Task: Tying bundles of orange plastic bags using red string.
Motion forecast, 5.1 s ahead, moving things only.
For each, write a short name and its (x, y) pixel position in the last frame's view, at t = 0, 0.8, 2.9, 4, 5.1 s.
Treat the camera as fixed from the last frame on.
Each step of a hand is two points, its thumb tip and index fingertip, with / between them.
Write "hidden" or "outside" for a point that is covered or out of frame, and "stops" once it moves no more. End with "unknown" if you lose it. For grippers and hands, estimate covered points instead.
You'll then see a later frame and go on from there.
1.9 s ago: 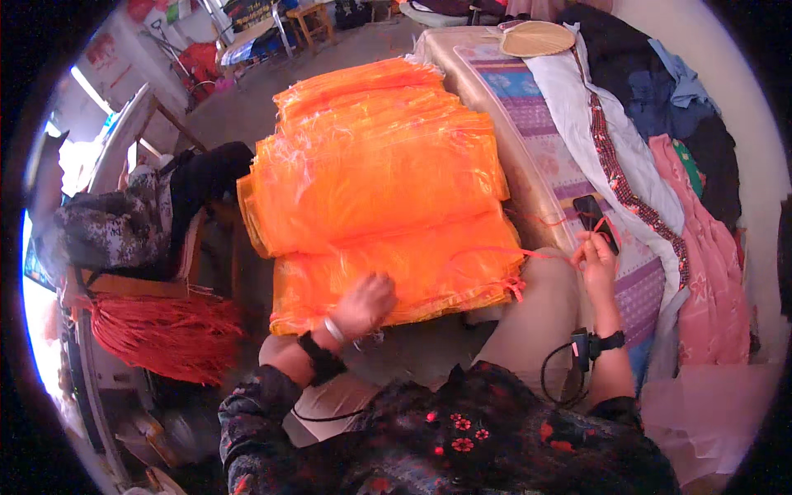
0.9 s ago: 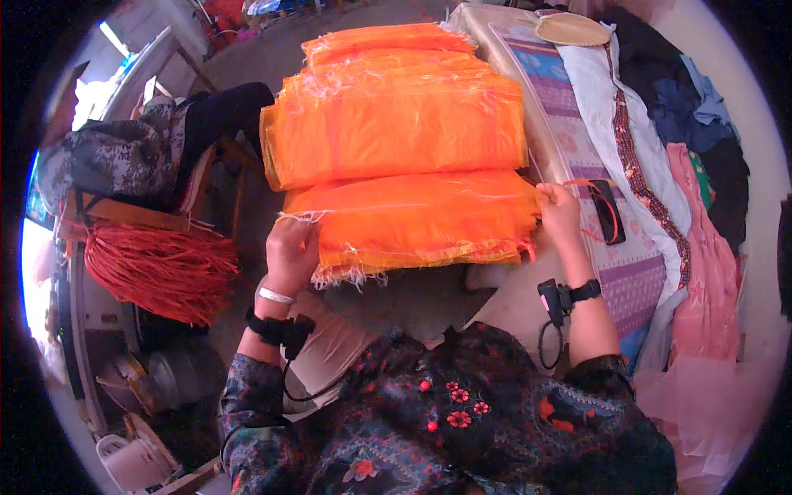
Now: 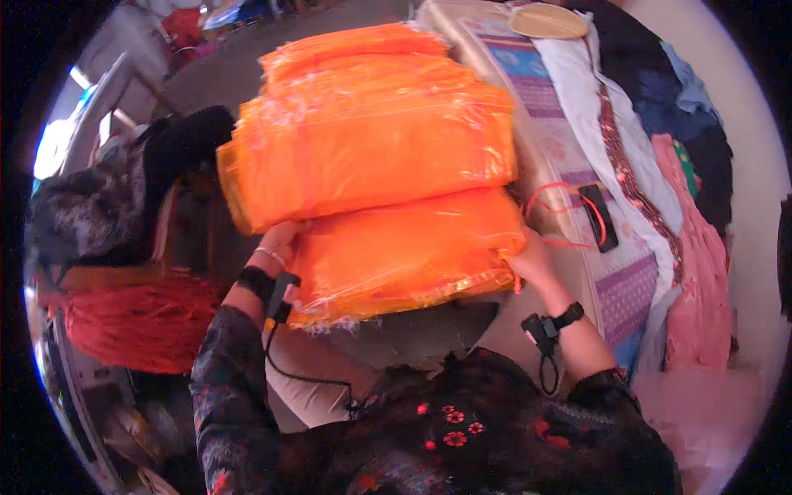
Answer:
orange mesh bag: (406, 251) (401, 255) (380, 244) (379, 250) (382, 255)
red plastic string: (579, 198) (559, 191) (575, 212) (566, 206) (573, 203)
left hand: (305, 222)/(309, 218) (293, 224)/(297, 216) (270, 291)/(267, 282) (265, 303)/(249, 283) (442, 269)/(444, 263)
right hand: (496, 245)/(503, 226) (497, 250)/(498, 230) (472, 245)/(483, 225) (512, 240)/(509, 227) (505, 259)/(513, 256)

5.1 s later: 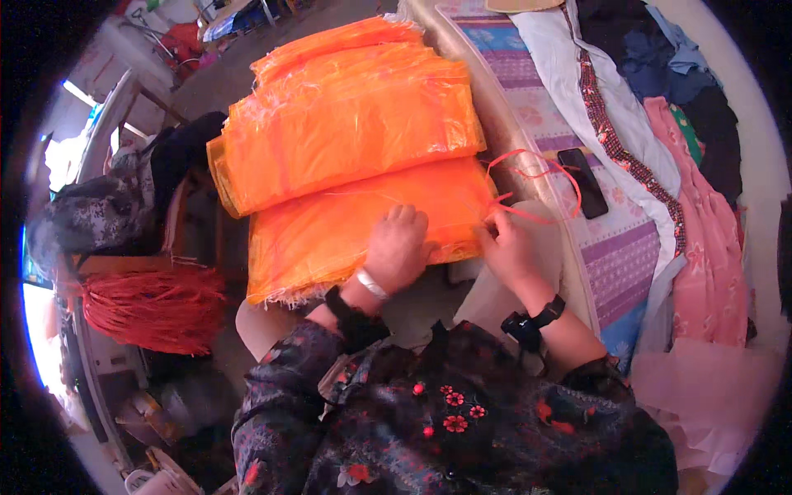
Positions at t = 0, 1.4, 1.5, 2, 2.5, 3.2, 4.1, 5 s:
orange mesh bag: (365, 229) (360, 221) (357, 221) (340, 227) (321, 233) stops
red plastic string: (551, 167) (535, 167) (529, 166) (504, 167) (473, 170) (466, 176) (462, 174) hidden
metal threading needle: hidden (428, 200) (422, 209) (382, 204) (361, 208) hidden (341, 225) (341, 221)
left hand: (411, 236)/(412, 230) (393, 241)/(395, 232) (387, 245)/(390, 235) (365, 243)/(360, 233) (361, 237)/(350, 215) (359, 226)/(350, 208) (328, 235)/(330, 227) (335, 240)/(324, 227)
right hand: (483, 228)/(490, 225) (446, 209)/(427, 197) (457, 212)/(433, 201) (421, 202)/(389, 197) (395, 203)/(368, 204) (358, 208)/(344, 210) (363, 215)/(331, 211) (363, 188)/(351, 200)

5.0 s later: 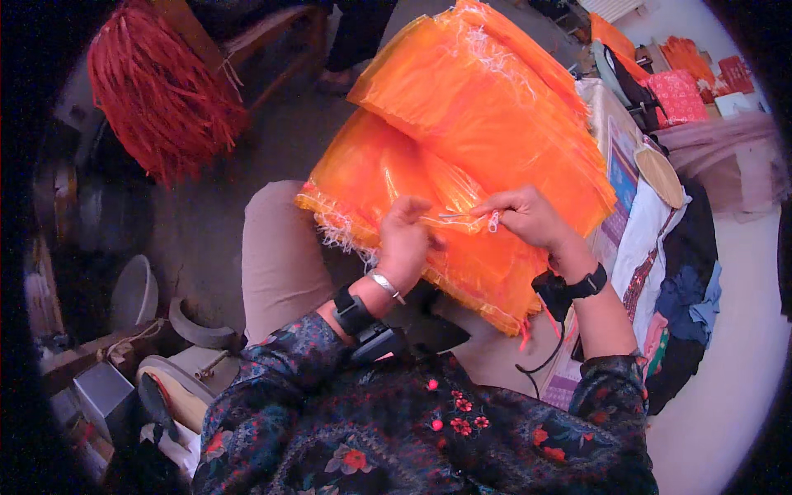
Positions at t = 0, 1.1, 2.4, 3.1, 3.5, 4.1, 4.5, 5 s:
orange mesh bag: (421, 204) (432, 203) (436, 194) (421, 217) (424, 212) (430, 204) (427, 205) (440, 206)
red plastic string: hidden hidden (559, 318) (574, 300) (582, 289) (550, 211) (438, 297) (466, 244)
metal threading needle: (450, 217) (469, 206) (476, 193) (465, 206) (460, 229) (461, 255) (437, 354) (481, 366)
left hand: (425, 224)/(425, 203) (455, 209)/(459, 211) (472, 226)/(467, 228) (458, 193)/(464, 197) (474, 204)/(476, 206) (461, 205)/(460, 202) (442, 228)/(434, 229) (463, 228)/(453, 207)
right hand: (498, 216)/(477, 211) (492, 212)/(479, 208) (512, 189)/(500, 186) (488, 200)/(479, 200) (508, 181)/(493, 171) (469, 219)/(462, 218) (449, 382)/(446, 383) (524, 306)/(512, 317)

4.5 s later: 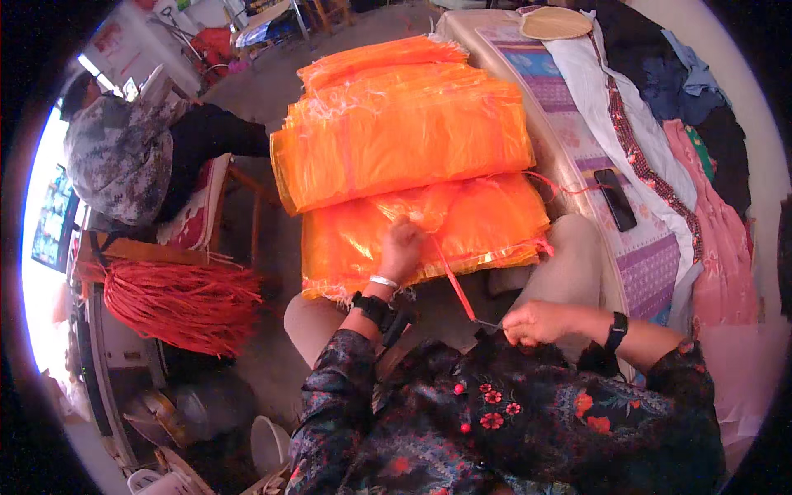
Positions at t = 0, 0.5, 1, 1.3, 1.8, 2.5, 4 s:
red plastic string: (454, 282) (425, 232) (542, 173) (478, 244) (459, 309) (464, 305) (461, 277)
metal threading needle: (488, 324) (472, 310) (501, 263) (512, 244) (496, 236) (470, 222) (479, 232)
left hand: (421, 233)/(417, 239) (438, 220)/(421, 212) (492, 219)/(495, 225) (468, 254)/(462, 251) (431, 275)/(442, 284) (450, 259)/(461, 272) (461, 281)/(458, 274)
right hand: (515, 339)/(512, 341) (465, 242)/(461, 256) (640, 180)/(638, 175) (528, 226)/(525, 228) (447, 266)/(448, 281) (464, 241)/(459, 238) (465, 254)/(467, 249)

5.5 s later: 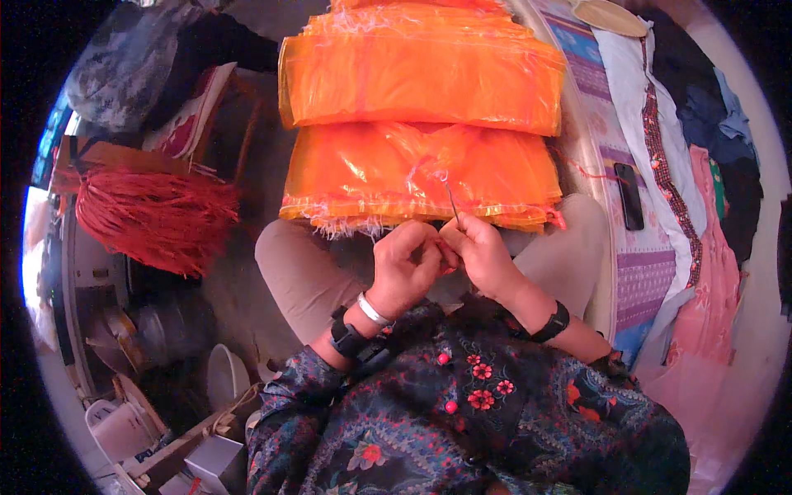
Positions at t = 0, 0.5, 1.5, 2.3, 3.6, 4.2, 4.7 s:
red plastic string: (443, 254) (440, 263) (444, 232) (441, 247) (418, 152) (273, 163) (277, 202)
metal threading needle: (452, 202) (446, 198) (464, 195) (453, 198) hidden hidden (501, 112)
left hand: (432, 244)/(434, 239) (422, 234)/(429, 224) (440, 234)/(434, 235) (443, 226)/(447, 241) (387, 155)/(385, 160) (209, 191)/(216, 188) (367, 177)/(353, 167)
right hand: (444, 229)/(448, 242) (439, 221)/(436, 234) (448, 218)/(448, 226) (446, 218)/(449, 227) (470, 136)/(473, 140) (492, 115)/(484, 125) (499, 133)/(496, 126)

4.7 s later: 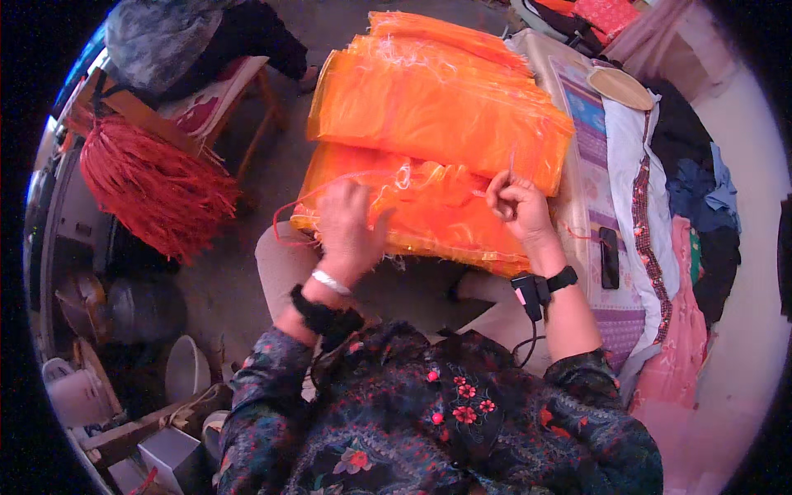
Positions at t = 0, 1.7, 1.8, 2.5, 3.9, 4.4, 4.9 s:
metal threading needle: (511, 167) hidden hidden (562, 208) hidden hidden (543, 209)
left hand: (381, 204)/(371, 192) (289, 164)/(292, 164) (290, 163)/(292, 163) (283, 187)/(286, 167) (290, 188)/(282, 176) (298, 206)/(307, 195) (287, 199)/(297, 185)
right hand: (506, 185)/(504, 179) (509, 210)/(519, 197) (526, 212)/(533, 201) (547, 229)/(548, 222) (521, 238)/(528, 216) (533, 253)/(536, 242) (539, 234)/(540, 228)

